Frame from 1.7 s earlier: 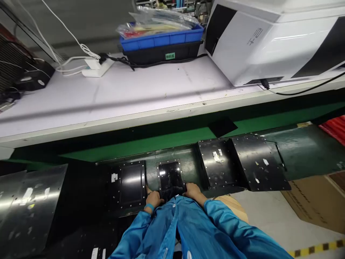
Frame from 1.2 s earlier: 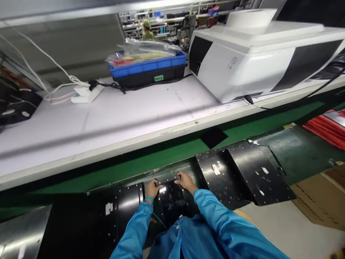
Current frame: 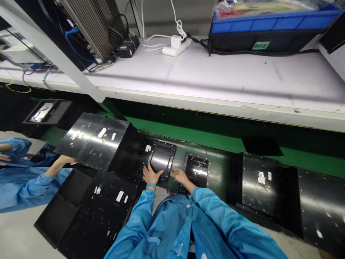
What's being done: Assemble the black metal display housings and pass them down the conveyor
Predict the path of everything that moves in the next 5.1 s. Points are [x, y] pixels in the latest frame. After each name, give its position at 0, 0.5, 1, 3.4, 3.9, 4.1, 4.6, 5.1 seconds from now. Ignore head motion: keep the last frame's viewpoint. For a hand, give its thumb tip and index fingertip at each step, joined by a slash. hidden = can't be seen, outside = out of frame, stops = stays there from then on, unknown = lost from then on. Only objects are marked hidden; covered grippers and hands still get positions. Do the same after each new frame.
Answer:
black metal housing cover with yellow sticker: [161, 160] [161, 164] [185, 170] [265, 189] stops
black metal housing cover with white label: [146, 154] [146, 154] [146, 154] [150, 156] [152, 156] [151, 156] [169, 159] [184, 169]
left hand: [161, 170]/[147, 164] [154, 175]/[152, 173] [176, 172]/[174, 169] [148, 167]/[144, 161] [149, 171]/[145, 162] [151, 171]/[148, 163] [177, 174]/[171, 162] [188, 173]/[188, 169]
right hand: [170, 174]/[171, 172] [167, 170]/[172, 168] [192, 168]/[191, 170] [168, 165]/[169, 165] [157, 160]/[161, 159] unknown

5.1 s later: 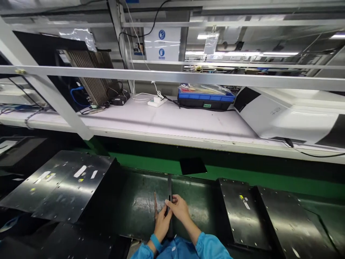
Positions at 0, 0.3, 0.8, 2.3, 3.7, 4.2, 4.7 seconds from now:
black metal housing cover with white label: [169, 204] [167, 203] [151, 207] [140, 210] stops
black metal housing base: [171, 204] [169, 203] [164, 206] [183, 204] [190, 205] stops
glossy black display sheet: [193, 166] [193, 166] [193, 166] [182, 158] [202, 195] [194, 207] [191, 211]
left hand: [172, 206]/[173, 202] [166, 201]/[168, 197] [145, 205]/[147, 206] [170, 171]/[166, 159] [168, 182]/[179, 193] [185, 207]/[181, 205] [181, 214]/[178, 215]
right hand: [168, 201]/[170, 196] [162, 192]/[167, 192] [155, 198]/[160, 197] [193, 210]/[196, 205] [195, 201]/[195, 210] [197, 213]/[193, 219] [196, 215]/[192, 220]

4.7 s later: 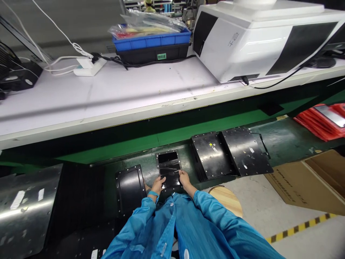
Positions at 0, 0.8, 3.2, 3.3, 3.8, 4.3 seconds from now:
glossy black display sheet: [170, 174] [170, 172] [171, 168] [175, 165] [175, 182] [169, 188]
left hand: [167, 176]/[165, 177] [166, 181]/[161, 184] [168, 172]/[163, 170] [171, 173]/[167, 168] [170, 181]/[175, 183] [167, 183]/[172, 183]
right hand: [180, 171]/[178, 175] [179, 176]/[180, 175] [177, 172]/[180, 167] [179, 171]/[181, 163] [182, 182]/[181, 168] [173, 183]/[169, 181]

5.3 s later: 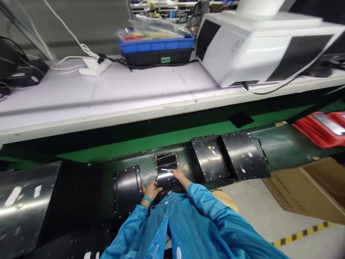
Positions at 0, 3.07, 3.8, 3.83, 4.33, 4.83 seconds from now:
glossy black display sheet: [168, 173] [175, 172] [166, 175] [167, 174] [171, 173] [171, 173]
right hand: [170, 171]/[172, 167] [174, 167]/[175, 160] [175, 160]/[177, 157] [175, 160]/[177, 156] [157, 185]/[157, 186] [144, 194]/[146, 192]

